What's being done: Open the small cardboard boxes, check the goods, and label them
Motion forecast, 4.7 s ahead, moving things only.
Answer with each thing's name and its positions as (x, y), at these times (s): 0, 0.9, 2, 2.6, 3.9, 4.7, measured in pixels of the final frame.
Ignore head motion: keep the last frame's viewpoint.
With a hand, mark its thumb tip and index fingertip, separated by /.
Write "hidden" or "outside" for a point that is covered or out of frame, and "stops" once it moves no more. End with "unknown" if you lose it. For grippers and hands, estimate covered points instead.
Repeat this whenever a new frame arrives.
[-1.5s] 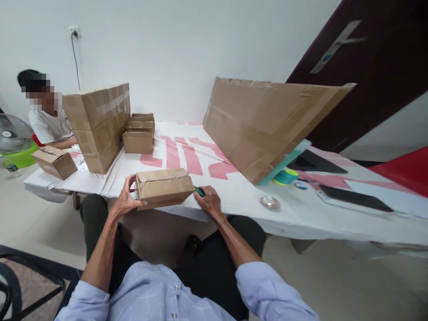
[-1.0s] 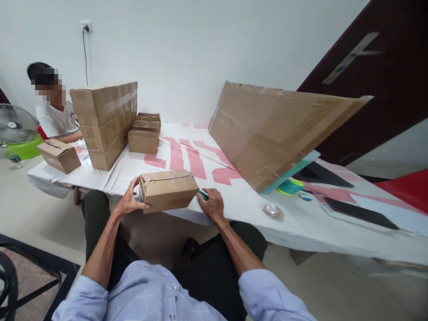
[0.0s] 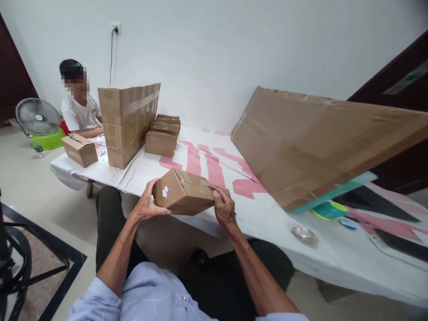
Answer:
left hand: (171, 214)/(161, 179) (174, 213)/(166, 181) (187, 217)/(179, 183) (186, 216)/(179, 183) (188, 217)/(184, 183) (185, 215)/(182, 182)
right hand: (214, 191)/(207, 188) (214, 193)/(208, 191) (185, 186)/(185, 191) (186, 186)/(185, 190) (190, 188)/(189, 191) (198, 180)/(200, 186)

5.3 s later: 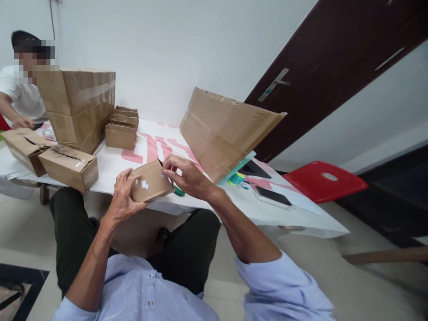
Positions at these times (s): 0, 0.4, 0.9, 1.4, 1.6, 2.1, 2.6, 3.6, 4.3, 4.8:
small cardboard box: (150, 182) (149, 184) (148, 185) (144, 184) (141, 185) (130, 191) (132, 192) (133, 196) (136, 195) (139, 194)
green utility knife: (179, 191) (179, 191) (179, 191) (179, 191) (179, 191) (179, 191) (179, 191) (179, 191) (169, 187) (162, 183)
left hand: (145, 204)/(142, 177) (147, 204)/(145, 178) (146, 205)/(144, 179) (140, 206)/(136, 177) (126, 207)/(121, 174) (117, 208)/(105, 176) (117, 208)/(106, 187) (119, 214)/(107, 196) (122, 215)/(116, 187) (126, 213)/(120, 188)
right hand: (165, 171)/(167, 174) (156, 178)/(155, 183) (155, 177)/(153, 180) (150, 178)/(146, 182) (158, 170)/(151, 168) (149, 188)/(146, 176) (150, 187)/(151, 178) (152, 187)/(154, 177) (171, 191)/(170, 188) (163, 183)/(159, 181)

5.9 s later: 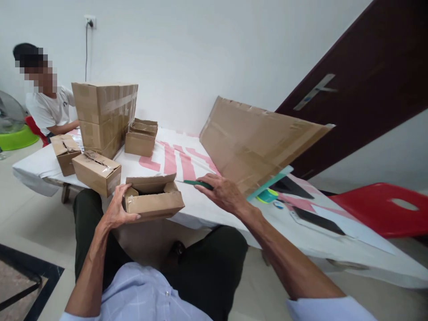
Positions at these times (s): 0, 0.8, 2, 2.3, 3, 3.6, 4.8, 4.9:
small cardboard box: (154, 198) (156, 197) (158, 200) (159, 201) (161, 202) (165, 200) (163, 199) (167, 196)
green utility knife: (200, 185) (214, 204) stops
blue snack packet: hidden hidden (157, 202) (157, 202) (157, 202) (157, 202) (163, 200) (166, 191)
left hand: (139, 216)/(132, 184) (142, 212)/(133, 181) (142, 212)/(134, 182) (142, 212)/(135, 182) (144, 214)/(138, 184) (142, 215)/(137, 183) (143, 210)/(143, 182) (143, 203)/(143, 176)
right hand: (194, 186)/(193, 185) (164, 201)/(163, 192) (176, 218)/(168, 219) (175, 220)/(169, 221) (172, 203)/(177, 195) (197, 197)/(192, 193) (166, 192)/(166, 195) (171, 181)/(170, 184)

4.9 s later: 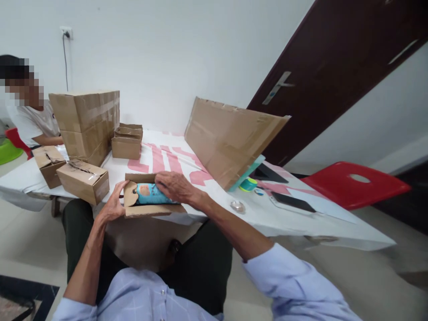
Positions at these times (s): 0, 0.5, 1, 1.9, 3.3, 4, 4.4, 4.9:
small cardboard box: (151, 199) (151, 191) (151, 191) (151, 191) (151, 191) (151, 191) (155, 180) (155, 179)
blue snack packet: (152, 193) (169, 170) (143, 155) (142, 173) (141, 192) (121, 173) (109, 138) (126, 150)
left hand: (132, 208)/(130, 181) (125, 187)/(124, 167) (133, 163)/(122, 151) (131, 180)/(125, 167) (127, 199)/(122, 178) (107, 182)/(103, 175) (97, 144)/(92, 138) (118, 149)/(117, 148)
right hand: (157, 183)/(157, 187) (181, 158)/(183, 164) (172, 159)/(169, 148) (161, 172)/(159, 172) (162, 192)/(162, 188) (178, 180)/(179, 170) (163, 191)/(162, 166) (164, 193)/(162, 172)

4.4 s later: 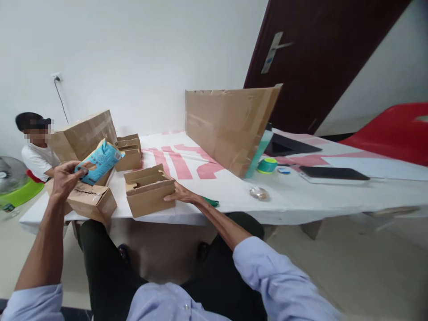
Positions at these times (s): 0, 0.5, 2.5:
small cardboard box: (149, 192) (151, 189) (129, 159)
blue snack packet: (100, 162) (124, 166) (144, 158)
left hand: (90, 171)/(86, 166) (116, 167)/(116, 166) (137, 170)/(133, 177)
right hand: (164, 199)/(160, 173) (167, 200)/(163, 179) (159, 200)/(157, 198)

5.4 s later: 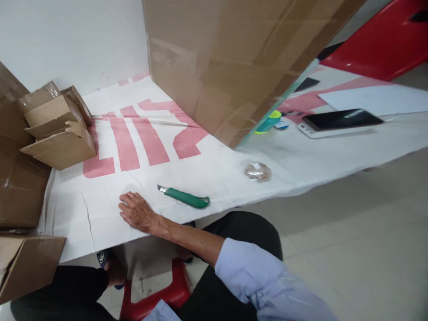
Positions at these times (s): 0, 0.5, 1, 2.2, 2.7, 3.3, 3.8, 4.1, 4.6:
small cardboard box: (28, 265) (28, 265) (28, 265) (93, 239) (112, 244) (112, 253) stops
right hand: (120, 214)/(122, 211) (120, 212)/(122, 209) (126, 218)/(124, 218) (103, 285)/(92, 220) (130, 272)/(115, 224) (123, 292)/(119, 232) (115, 271)/(110, 241) (115, 266)/(109, 244) (122, 262)/(112, 246)

